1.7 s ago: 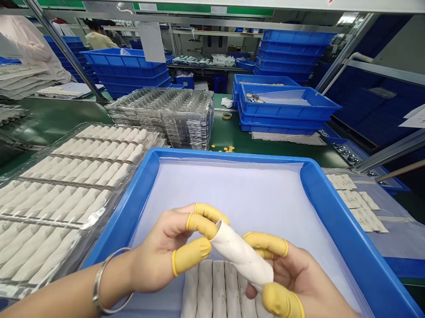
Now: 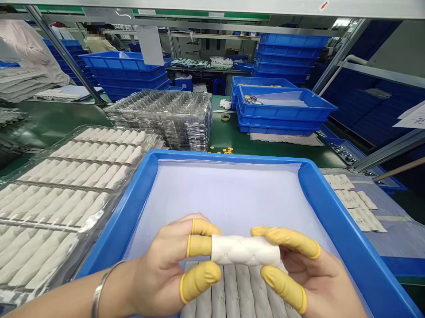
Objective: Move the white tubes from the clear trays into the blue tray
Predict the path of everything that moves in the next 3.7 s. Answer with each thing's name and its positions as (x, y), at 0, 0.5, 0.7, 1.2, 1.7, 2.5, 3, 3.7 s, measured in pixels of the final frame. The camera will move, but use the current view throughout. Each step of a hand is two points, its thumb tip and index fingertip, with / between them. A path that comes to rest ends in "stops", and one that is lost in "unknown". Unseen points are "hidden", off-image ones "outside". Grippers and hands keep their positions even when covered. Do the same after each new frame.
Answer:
white tube: (246, 251) (245, 250) (245, 253) (252, 263) (251, 275) (243, 277) (251, 279) (246, 275)
left hand: (220, 271)/(241, 260) (210, 250)/(232, 254) (221, 254)/(222, 260) (243, 267)/(243, 268) (246, 308)/(255, 274) outside/(252, 278) outside/(276, 302) outside/(251, 280)
right hand: (261, 265)/(268, 240) (258, 268)/(267, 244) (259, 267)/(268, 245) (256, 276)/(261, 249) (257, 285)/(256, 250) (261, 287)/(244, 242) (272, 287)/(247, 239) (259, 284)/(240, 242)

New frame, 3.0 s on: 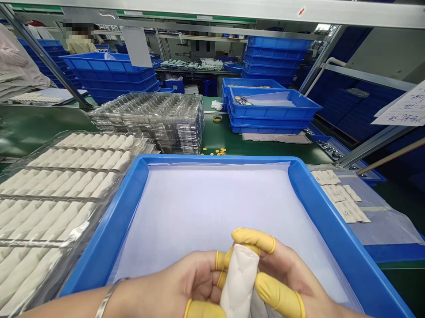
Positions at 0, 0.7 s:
left hand: outside/(265, 302) outside/(243, 282)
right hand: (259, 288)/(237, 241) (247, 286)/(230, 244)

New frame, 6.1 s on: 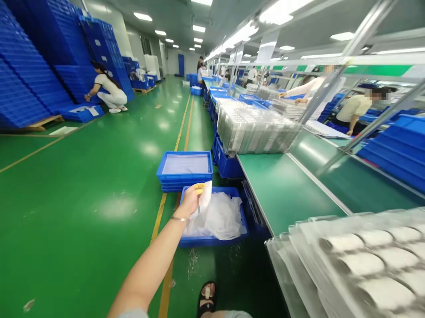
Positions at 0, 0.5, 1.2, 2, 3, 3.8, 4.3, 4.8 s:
thin white foam sheet: (203, 205) hidden hidden hidden (333, 274) (365, 299) outside outside

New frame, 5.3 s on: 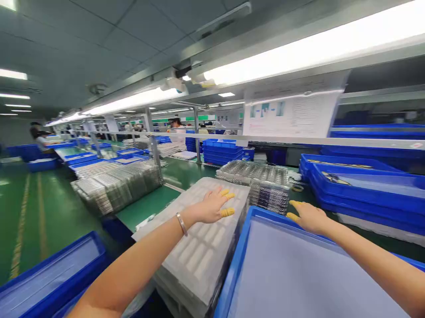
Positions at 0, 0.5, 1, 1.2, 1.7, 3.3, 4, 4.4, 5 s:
thin white foam sheet: (199, 231) (202, 214) stops
left hand: (233, 213)/(235, 196) (299, 196)/(294, 190) (291, 191)/(286, 186) (290, 186)/(285, 182) unknown
right hand: (289, 211)/(290, 205) (300, 209)/(300, 205) (286, 198)/(286, 195) (285, 199)/(284, 195) (286, 195)/(286, 192) (287, 187)/(286, 188) (289, 187)/(287, 189) unknown

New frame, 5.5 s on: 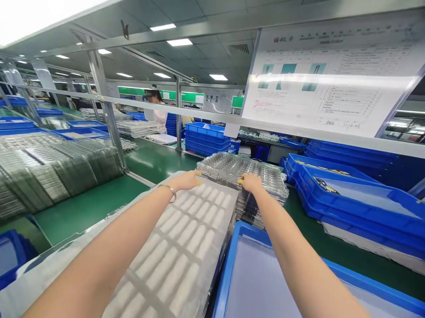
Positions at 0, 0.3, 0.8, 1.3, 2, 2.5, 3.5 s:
clear plastic tray: (240, 170) (240, 167) (264, 172) (345, 201) (356, 217) (368, 215) outside
left hand: (201, 175)/(201, 175) (209, 170)/(208, 170) (269, 173)/(269, 172) unknown
right hand: (242, 181)/(243, 178) (245, 165)/(246, 163) (279, 174)/(281, 171) (358, 253)/(357, 246) (368, 210)/(365, 210) unknown

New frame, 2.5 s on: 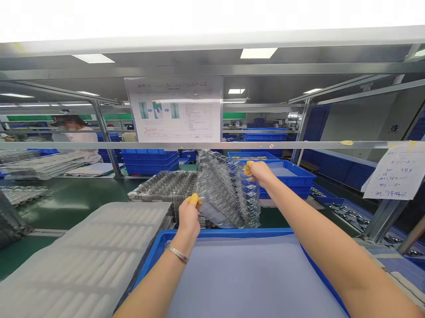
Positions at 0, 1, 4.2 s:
clear plastic tray: (226, 190) (246, 212) (207, 265)
left hand: (197, 195)/(199, 194) (212, 212)/(217, 210) unknown

